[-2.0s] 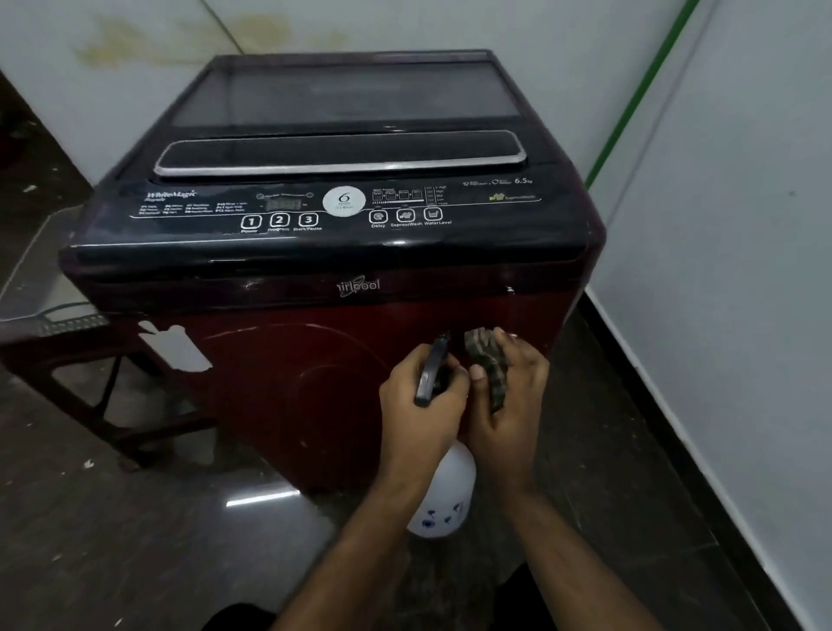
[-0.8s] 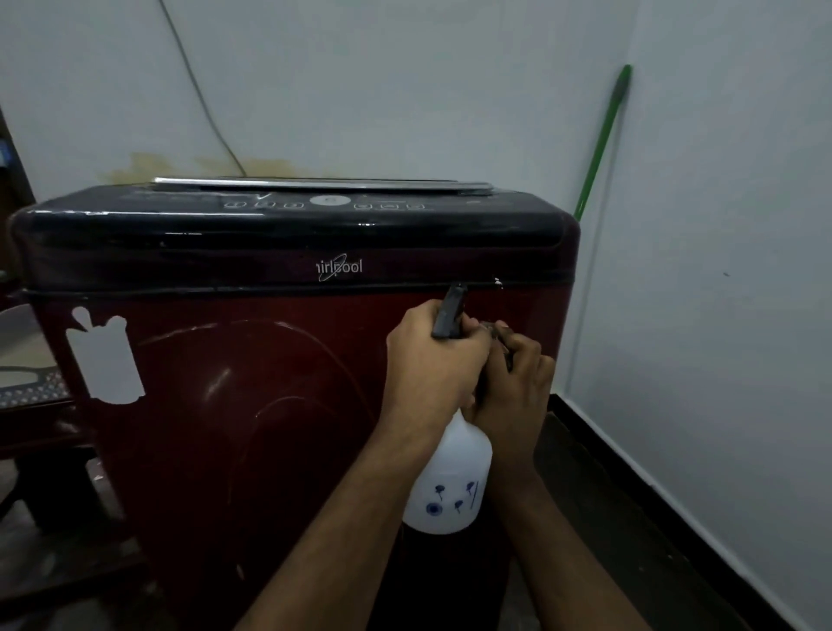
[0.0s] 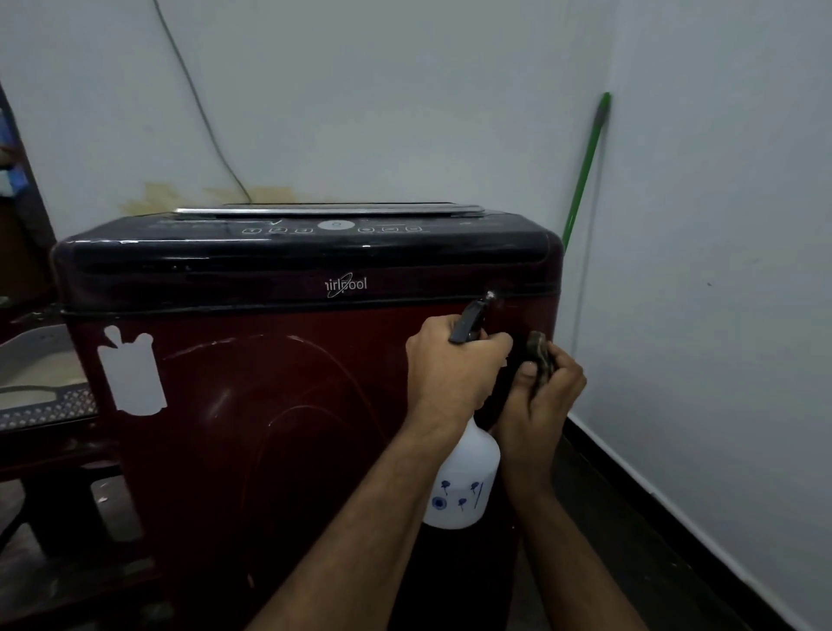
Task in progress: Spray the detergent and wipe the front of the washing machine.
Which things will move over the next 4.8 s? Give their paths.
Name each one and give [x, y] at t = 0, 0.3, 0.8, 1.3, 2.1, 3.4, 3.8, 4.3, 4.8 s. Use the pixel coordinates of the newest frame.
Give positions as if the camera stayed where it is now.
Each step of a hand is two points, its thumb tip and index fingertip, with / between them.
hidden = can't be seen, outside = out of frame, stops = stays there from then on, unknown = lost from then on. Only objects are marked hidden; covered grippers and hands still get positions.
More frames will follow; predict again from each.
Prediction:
white spray bottle with black trigger: [467, 461] [453, 455] [435, 462] [399, 449] [260, 468] [103, 537] [176, 524] [334, 456] [451, 431]
crumpled patterned cleaning cloth: [539, 355] [535, 332] [499, 294] [448, 302] [312, 289] [153, 325] [180, 319] [374, 284] [519, 244]
left hand: [500, 340]/[492, 354] [479, 333]/[473, 345] [475, 341]/[469, 349] [423, 327]/[416, 339] [266, 337]/[263, 346] [90, 380]/[90, 382] [164, 378]/[168, 371] [326, 333]/[329, 337] [461, 310]/[460, 320]
right hand: [529, 365]/[544, 346] [526, 339]/[544, 317] [504, 329]/[506, 278] [445, 327]/[444, 278] [325, 310]/[290, 274] [158, 352]/[121, 322] [171, 369]/[143, 323] [385, 302]/[358, 266] [519, 277]/[509, 223]

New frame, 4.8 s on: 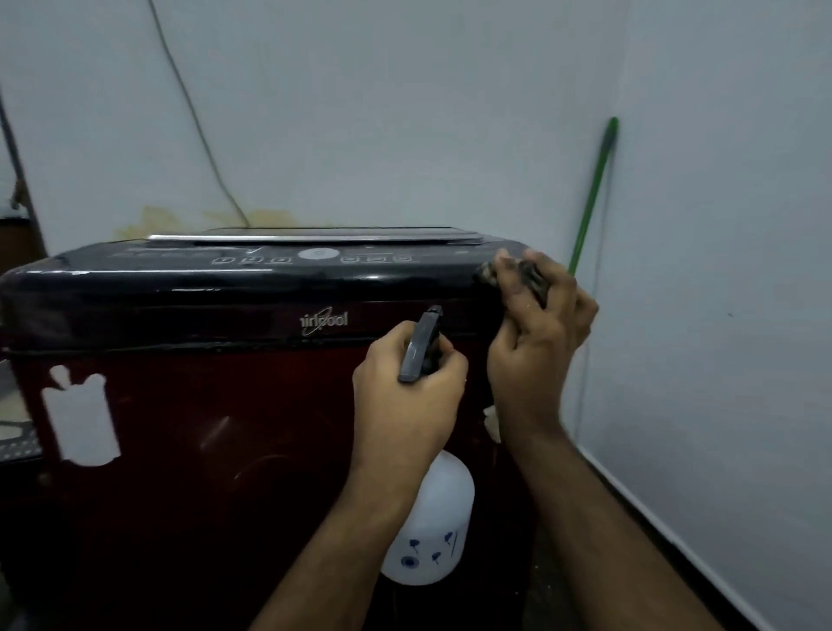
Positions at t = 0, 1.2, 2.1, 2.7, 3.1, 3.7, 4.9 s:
white spray bottle with black trigger: [438, 497] [430, 588] outside [279, 623] outside outside outside
crumpled patterned cleaning cloth: [520, 276] [511, 362] [435, 369] [362, 423] [294, 407] [218, 383] [142, 474]
left hand: [452, 351]/[451, 363] [449, 451]/[441, 466] [397, 478]/[387, 497] [304, 471]/[290, 492] [228, 474]/[209, 500] [117, 516]/[100, 538] [76, 529]/[67, 544]
right hand: [520, 312]/[508, 253] [503, 386]/[499, 345] [430, 387]/[416, 350] [354, 435]/[330, 407] [298, 422]/[265, 395] [229, 400]/[187, 370] [112, 524]/[82, 496]

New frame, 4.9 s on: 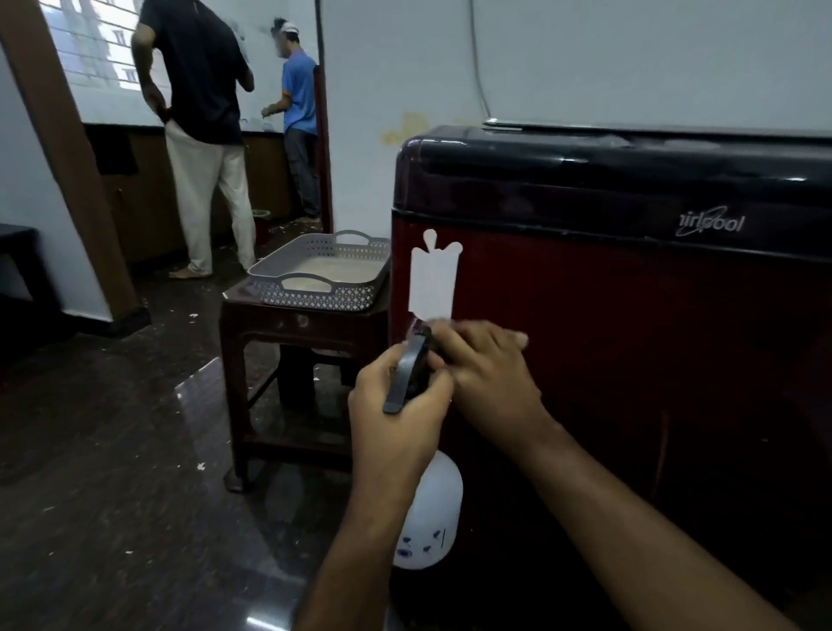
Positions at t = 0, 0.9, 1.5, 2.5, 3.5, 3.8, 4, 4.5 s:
white spray bottle with black trigger: [433, 494] [754, 596] [823, 617] outside outside outside [737, 629] [699, 622]
crumpled patterned cleaning cloth: [458, 341] outside outside outside outside outside outside [800, 460]
left hand: [444, 367]/[446, 376] [785, 462]/[769, 481] outside [814, 532]/[811, 542] outside [810, 526]/[817, 536] [772, 514]/[777, 523] [729, 508]/[722, 518]
right hand: [432, 374]/[418, 345] outside [826, 470]/outside outside outside outside [829, 495]/[823, 468] [803, 469]/[827, 439]

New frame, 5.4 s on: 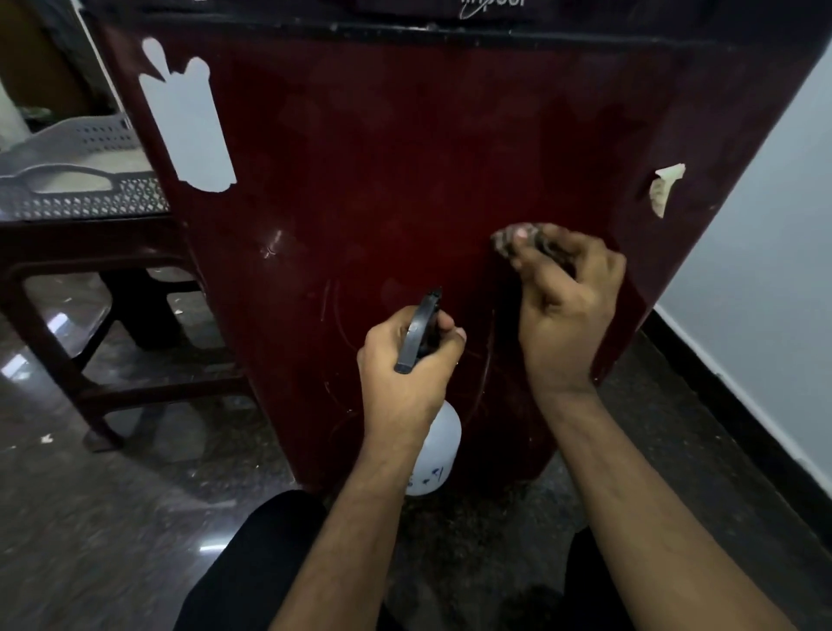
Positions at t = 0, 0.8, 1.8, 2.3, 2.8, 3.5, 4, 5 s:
white spray bottle with black trigger: [437, 440] [368, 456] [323, 463] [289, 461] [266, 484] [287, 476] [298, 478] [453, 493]
crumpled patterned cleaning cloth: [530, 245] [447, 263] [357, 273] [315, 283] [274, 306] [324, 382] [338, 354] [561, 312]
left hand: [457, 327]/[454, 330] [373, 343]/[366, 356] [316, 364]/[308, 379] [276, 377]/[269, 398] [264, 412]/[254, 429] [287, 400]/[278, 415] [290, 393]/[287, 404] [480, 403]/[478, 410]
right hand: [531, 251]/[527, 237] [440, 272]/[435, 254] [354, 275]/[334, 260] [312, 281]/[290, 269] [266, 310]/[246, 297] [315, 394]/[298, 382] [346, 372]/[319, 355] [571, 322]/[563, 302]

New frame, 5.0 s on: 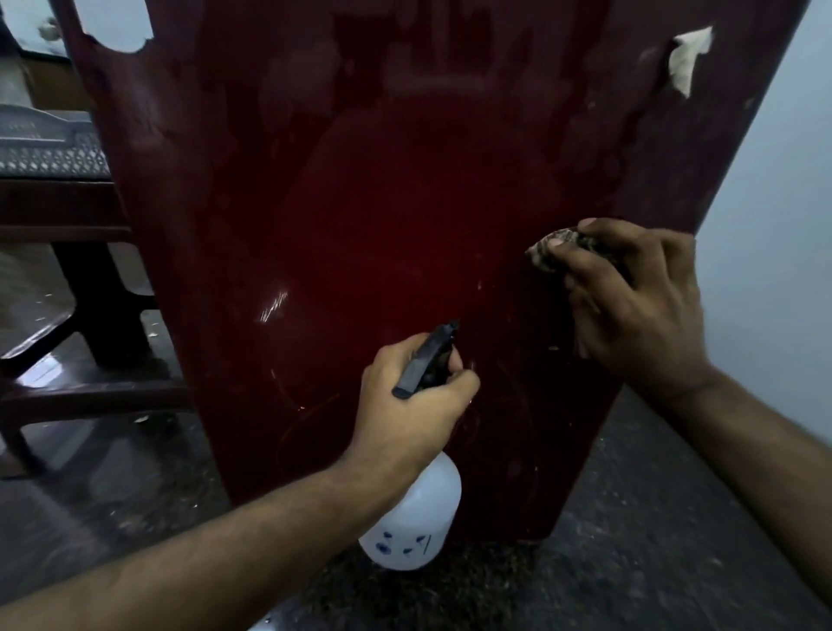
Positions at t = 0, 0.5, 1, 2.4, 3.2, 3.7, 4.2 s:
white spray bottle with black trigger: [420, 500] [452, 461] [410, 464] [497, 532] [381, 535] [335, 529] [285, 533]
crumpled patterned cleaning cloth: [566, 250] [572, 241] [554, 276] [606, 324] [485, 395] [464, 375] [428, 354]
left hand: [462, 374]/[458, 379] [482, 364]/[479, 366] [454, 350]/[456, 355] [555, 444]/[548, 442] [426, 431]/[420, 438] [375, 429]/[370, 433] [328, 429]/[323, 435]
right hand: [579, 263]/[567, 236] [579, 254]/[574, 222] [544, 290]/[528, 261] [611, 332]/[609, 315] [488, 418]/[467, 396] [468, 389]/[441, 376] [435, 381]/[402, 368]

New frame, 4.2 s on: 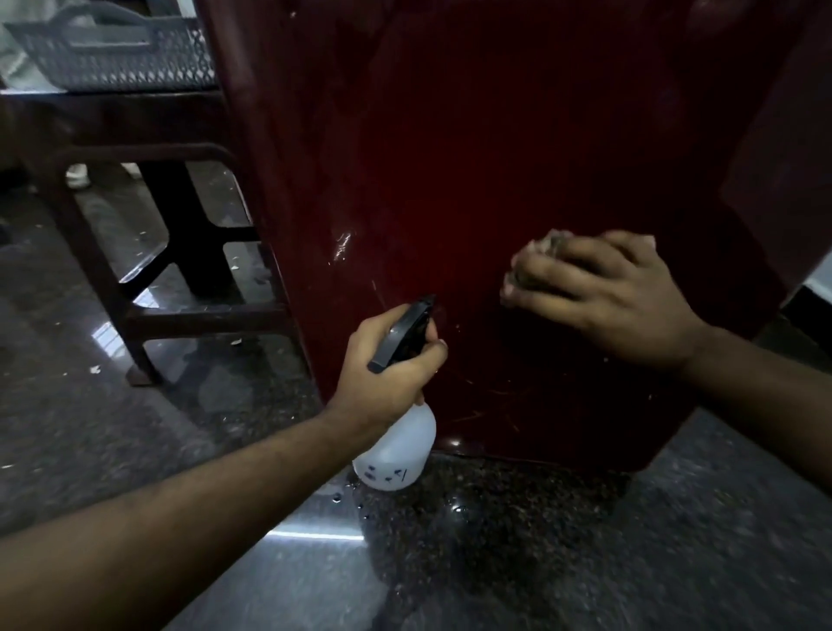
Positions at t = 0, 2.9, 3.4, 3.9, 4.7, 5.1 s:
white spray bottle with black trigger: [399, 438] [267, 455] [333, 475] [405, 457] [507, 479] [555, 477]
crumpled patterned cleaning cloth: [546, 263] hidden hidden [509, 258] [648, 354] [655, 361]
left hand: [434, 342]/[430, 347] [304, 367]/[282, 366] [376, 390]/[371, 390] [443, 376]/[439, 377] [547, 400]/[541, 405] [589, 403]/[585, 408]

